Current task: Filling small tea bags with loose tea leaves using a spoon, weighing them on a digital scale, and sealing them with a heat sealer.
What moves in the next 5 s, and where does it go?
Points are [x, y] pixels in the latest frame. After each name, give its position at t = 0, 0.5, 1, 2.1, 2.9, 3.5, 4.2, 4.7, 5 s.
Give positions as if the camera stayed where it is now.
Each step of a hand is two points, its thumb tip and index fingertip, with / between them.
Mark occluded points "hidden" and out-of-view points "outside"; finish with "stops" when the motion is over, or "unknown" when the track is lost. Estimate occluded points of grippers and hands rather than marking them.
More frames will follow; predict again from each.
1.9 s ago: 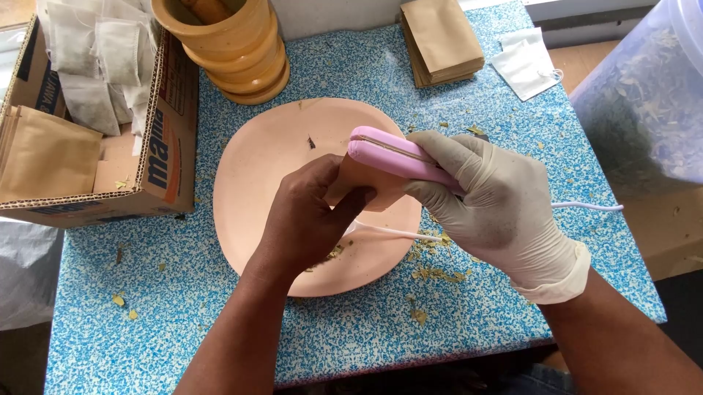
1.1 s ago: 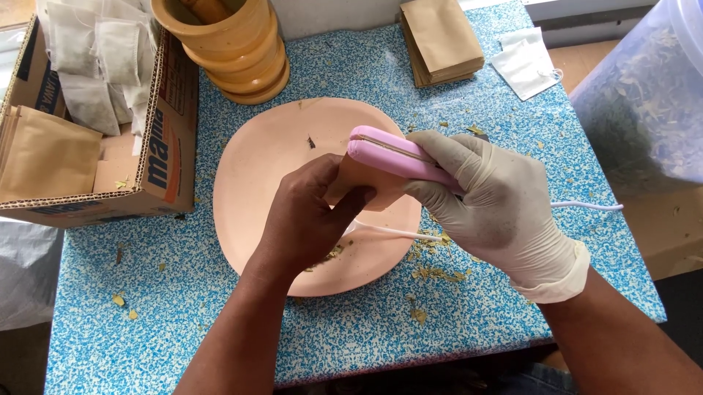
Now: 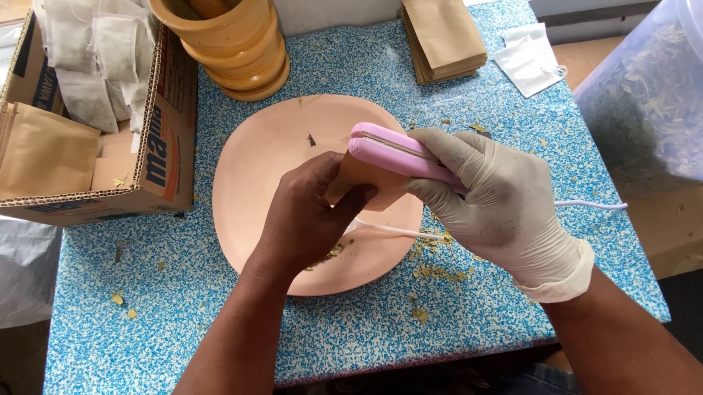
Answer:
right hand: [403, 181]/[415, 137] [404, 180]/[413, 138] [403, 180]/[413, 139] [405, 180]/[414, 140] [406, 179]/[414, 135] [406, 180]/[413, 135] [407, 179]/[414, 133] [406, 181]/[414, 132] [414, 180]/[425, 121]

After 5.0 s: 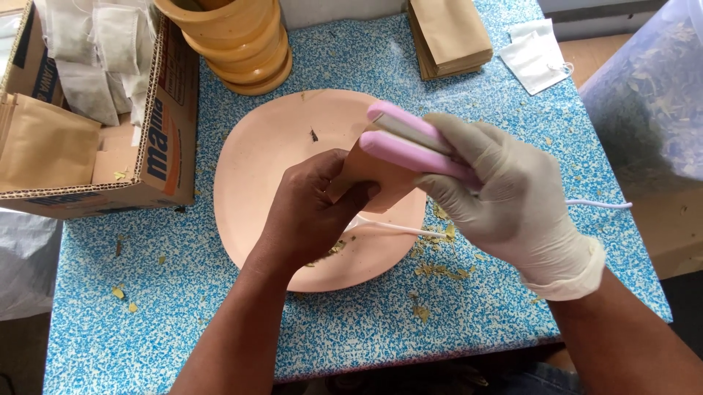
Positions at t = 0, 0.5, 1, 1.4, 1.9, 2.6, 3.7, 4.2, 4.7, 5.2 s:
brown paper sachet: [375, 173] [376, 157] [372, 156] [370, 153] [360, 148] [342, 149] [269, 197] outside outside outside
pink heat sealer: [437, 153] [557, 96] [550, 135] [544, 140] [549, 140] [549, 140] [549, 140] hidden hidden hidden
left hand: [374, 187]/[366, 183] [366, 179]/[360, 157] [362, 174]/[357, 154] [360, 171]/[355, 151] [355, 164]/[348, 137] [337, 153]/[335, 120] [258, 166]/[274, 130] outside outside [16, 164]/[2, 124]
right hand: [418, 178]/[430, 118] [528, 108]/[539, 79] [525, 133]/[556, 123] [516, 140]/[558, 118] [453, 142]/[461, 109] [384, 178]/[381, 165] [370, 183]/[362, 149] [399, 176]/[400, 138] [400, 182]/[402, 146] [405, 187]/[406, 149]

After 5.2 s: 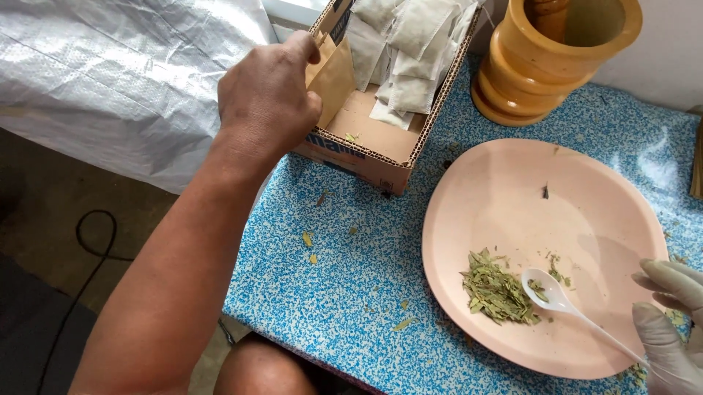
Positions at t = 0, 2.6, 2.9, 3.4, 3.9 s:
left hand: [301, 95]/[312, 58] outside outside outside outside
right hand: [636, 301]/[653, 261] [517, 275]/[527, 225] [511, 267]/[525, 207] [500, 250]/[512, 197] [500, 242]/[513, 193]

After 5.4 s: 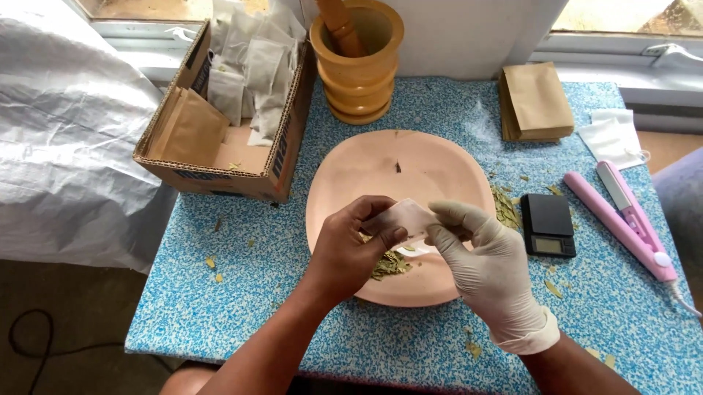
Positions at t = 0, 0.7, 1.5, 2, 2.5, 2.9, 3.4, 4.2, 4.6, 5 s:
white filled tea bag: [400, 222] [390, 228] [376, 226] [372, 227] [371, 227] [372, 227] [372, 227] [372, 226] [372, 227] [399, 240]
left hand: [404, 235]/[397, 208] [377, 224]/[377, 223] [369, 222]/[373, 215] [366, 222]/[368, 214] [365, 224]/[366, 214] [365, 224]/[367, 214] [365, 223]/[366, 212] [365, 222]/[366, 213] [366, 222]/[367, 213] [392, 238]/[397, 232]
right hand: [428, 232]/[431, 205] [425, 256]/[427, 223] [567, 228]/[543, 202] [590, 238]/[575, 215] [589, 242]/[564, 216] [607, 221]/[585, 193] [595, 219]/[577, 203] [581, 231]/[553, 201] [582, 230]/[556, 202] [509, 253]/[510, 219]

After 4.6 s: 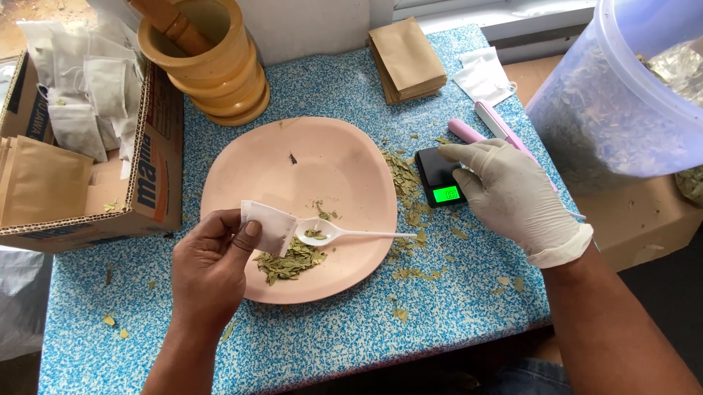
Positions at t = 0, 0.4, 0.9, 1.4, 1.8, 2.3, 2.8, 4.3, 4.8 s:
white filled tea bag: [268, 228] [295, 235] [308, 236] [318, 256] [327, 268] [350, 262] [341, 253] [321, 224] [447, 138]
left hand: [258, 226]/[260, 216] [285, 235]/[292, 227] [294, 234]/[301, 223] [310, 243]/[317, 232] [328, 256]/[331, 227] [323, 267]/[345, 251] [323, 262]/[324, 246] [335, 260]/[305, 207] [294, 246]/[279, 205]
right hand: [462, 174]/[435, 153] [395, 216]/[384, 183] [349, 243]/[345, 218] [348, 252]/[344, 224] [329, 274]/[324, 237] [333, 259]/[355, 191] [331, 265]/[350, 188] [346, 250]/[344, 219] [456, 163]/[456, 138]

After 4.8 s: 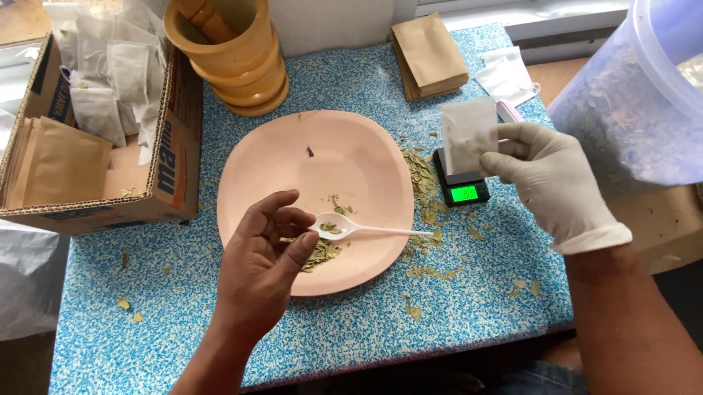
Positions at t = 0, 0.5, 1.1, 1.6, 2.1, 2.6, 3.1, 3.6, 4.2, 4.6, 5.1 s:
white filled tea bag: [470, 136] [465, 146] [460, 158] [461, 158] [461, 158] [461, 158] [461, 158] [461, 158] [461, 158] [461, 156] [446, 140]
left hand: [313, 238]/[299, 197] [313, 239]/[301, 201] [313, 238]/[303, 202] [312, 238]/[301, 201] [292, 221]/[280, 190] [288, 219]/[274, 185] [289, 217]/[275, 185] [289, 219]/[277, 187] [289, 218]/[277, 187] [290, 218]/[278, 186] [292, 218]/[285, 189]
right hand: [478, 162]/[480, 136] [476, 168]/[480, 141] [479, 167]/[484, 145] [489, 149]/[489, 142] [489, 149]/[487, 143] [487, 149]/[487, 144] [485, 153]/[483, 149] [484, 155]/[482, 154] [480, 160]/[481, 155] [474, 166]/[477, 159] [463, 159]/[476, 111]

